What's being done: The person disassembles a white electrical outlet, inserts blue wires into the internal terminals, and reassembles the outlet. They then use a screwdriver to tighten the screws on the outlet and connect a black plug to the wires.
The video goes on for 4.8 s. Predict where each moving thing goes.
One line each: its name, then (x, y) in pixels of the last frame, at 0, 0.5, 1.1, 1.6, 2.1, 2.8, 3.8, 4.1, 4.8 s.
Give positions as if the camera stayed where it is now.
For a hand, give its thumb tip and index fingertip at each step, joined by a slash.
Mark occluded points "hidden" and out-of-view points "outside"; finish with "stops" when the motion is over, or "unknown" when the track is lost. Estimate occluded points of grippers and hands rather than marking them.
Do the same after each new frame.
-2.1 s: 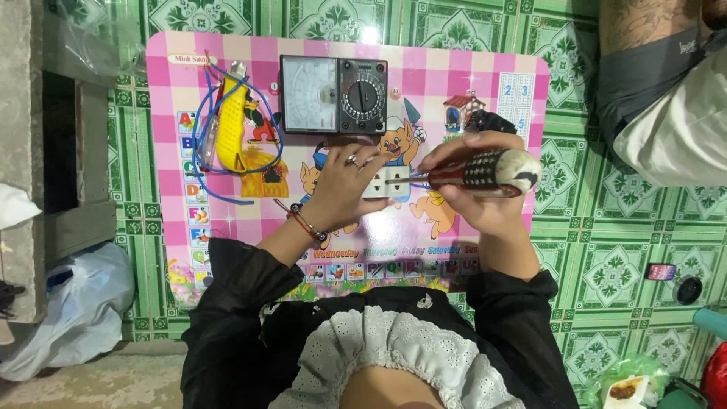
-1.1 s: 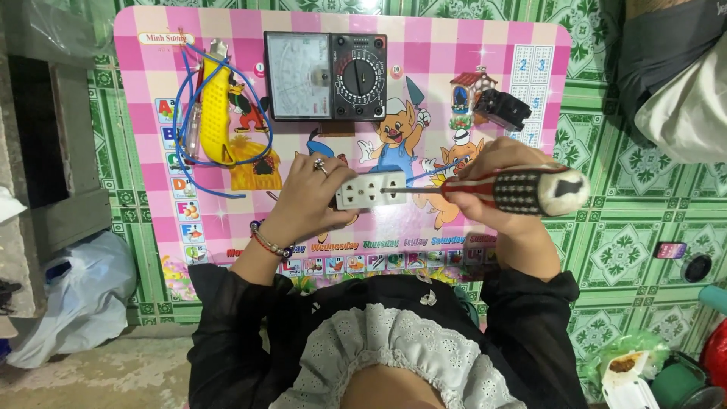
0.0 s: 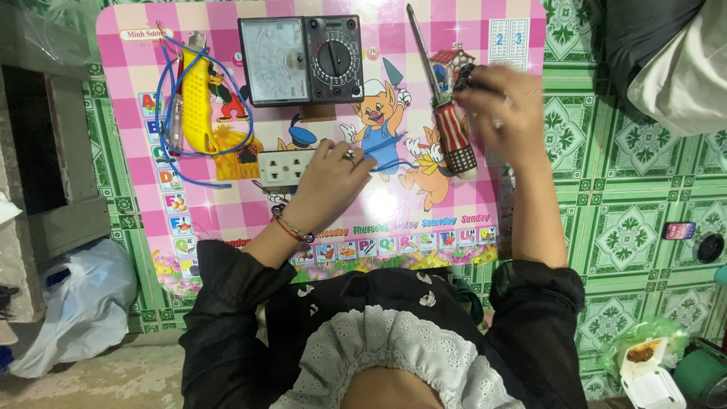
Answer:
black plug block: (471, 81) (441, 130) (424, 161) (422, 166) (422, 161) (410, 156) stops
short blue wire: (386, 167) (381, 169) (372, 164) stops
right hand: (469, 94)/(462, 95) (424, 148)/(439, 110) (422, 166)/(413, 148) (419, 172)/(410, 153) (416, 171)/(408, 148) (384, 176)/(388, 169) (387, 171)/(387, 173) stops

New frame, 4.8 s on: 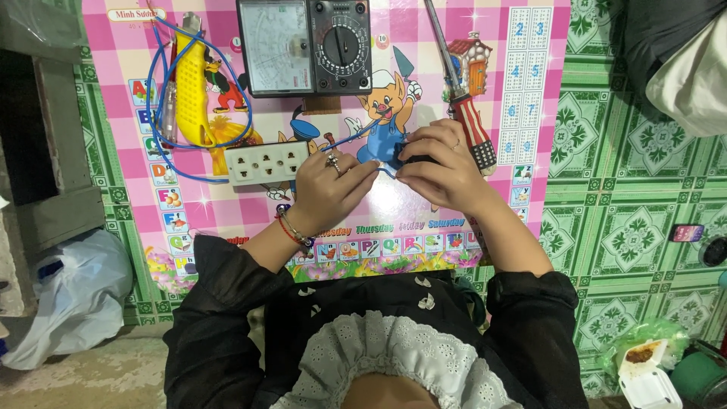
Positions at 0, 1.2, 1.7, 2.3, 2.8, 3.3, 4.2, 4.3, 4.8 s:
black plug block: (418, 157) (426, 160) (422, 166) (421, 164) (439, 146) (433, 144) (415, 153) (417, 154) (410, 152)
right hand: (397, 175)/(399, 175) (417, 171)/(419, 123) (415, 165)/(405, 146) (413, 165)/(411, 139) (425, 156)/(433, 124) (447, 143)/(434, 100) (419, 150)/(410, 132) (417, 151)/(411, 134) (412, 151)/(411, 134)

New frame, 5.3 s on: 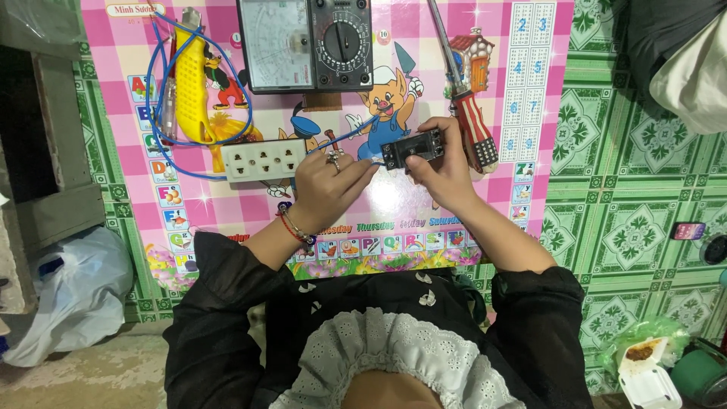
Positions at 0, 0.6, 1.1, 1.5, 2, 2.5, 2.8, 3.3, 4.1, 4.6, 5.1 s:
black plug block: (412, 149) (417, 147) (422, 148) (426, 140) (426, 139) (426, 136) (426, 138) (426, 138) (419, 147) (420, 144) (422, 140)
short blue wire: (376, 164) (378, 162) (395, 169) (386, 164) stops
short blue wire: (346, 134) (346, 134) (346, 134) (365, 125) (377, 130) (381, 136) (382, 138) (372, 142) (378, 137) (382, 133) (382, 125)
left hand: (374, 168)/(369, 167) (380, 161)/(374, 161) (388, 160)/(383, 161) (366, 137)/(361, 120) (369, 137)/(373, 134) (373, 142)/(372, 143) (374, 143)/(374, 144) (377, 142)/(382, 137) (373, 140)/(378, 134) (373, 138)/(378, 134) (375, 130)/(380, 126)
right hand: (409, 156)/(423, 130) (413, 147)/(426, 128) (424, 142)/(433, 124) (430, 139)/(437, 122) (434, 136)/(438, 119) (437, 136)/(439, 119) (436, 137)/(438, 120) (431, 138)/(437, 117) (401, 157)/(423, 124) (447, 139)/(433, 115) (561, 318)/(586, 264)

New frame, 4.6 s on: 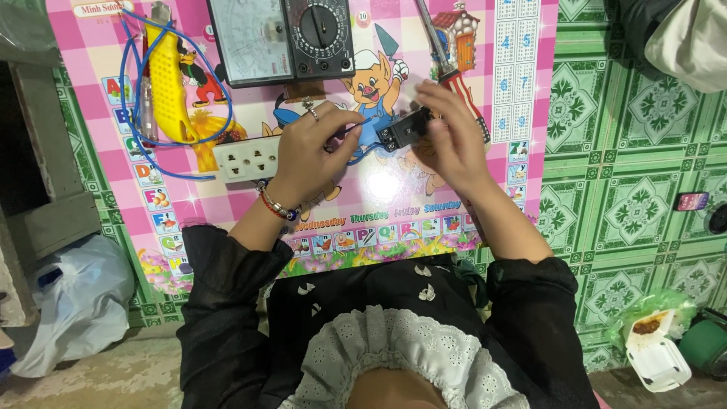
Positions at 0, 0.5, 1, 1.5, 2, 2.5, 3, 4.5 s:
black plug block: (406, 130) (407, 125) (401, 136) (388, 136) (388, 139) (392, 135) stops
short blue wire: (366, 120) (365, 112) (370, 127) (370, 127) (372, 127) (371, 125) (374, 130) (354, 136)
right hand: (433, 122)/(417, 98) (556, 300)/(578, 243) (398, 153)/(399, 121) (377, 121)/(383, 119) (384, 121)/(382, 120) (381, 130)/(384, 111) (381, 126)/(386, 131) (386, 141)/(384, 118)

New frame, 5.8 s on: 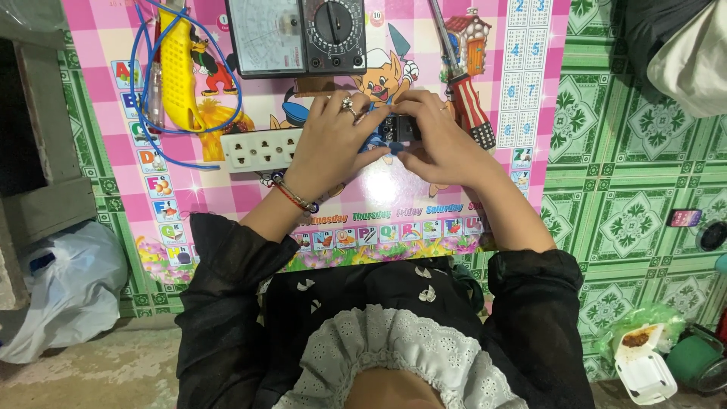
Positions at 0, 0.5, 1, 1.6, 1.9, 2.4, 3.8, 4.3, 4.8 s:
screwdriver with stars-and-stripes handle: (457, 70) (458, 74) (626, 95) (507, 103) (487, 105) (474, 111) (479, 139) (476, 117) (478, 114)
right hand: (400, 153)/(393, 113) (444, 139)/(477, 85) (662, 80)/outside (521, 120)/(582, 60) (502, 128)/(561, 55) (484, 136)/(564, 78) (501, 174)/(523, 107) (454, 137)/(551, 85) (497, 149)/(542, 61)

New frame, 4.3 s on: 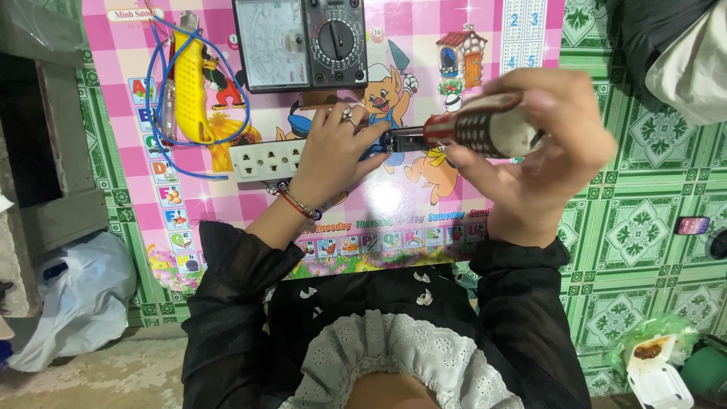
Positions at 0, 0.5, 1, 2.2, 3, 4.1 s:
right hand: (451, 146)/(536, 98) (490, 156)/(528, 77) (482, 152)/(516, 85) (467, 163)/(532, 93) (460, 163)/(548, 101) (458, 178)/(527, 104)

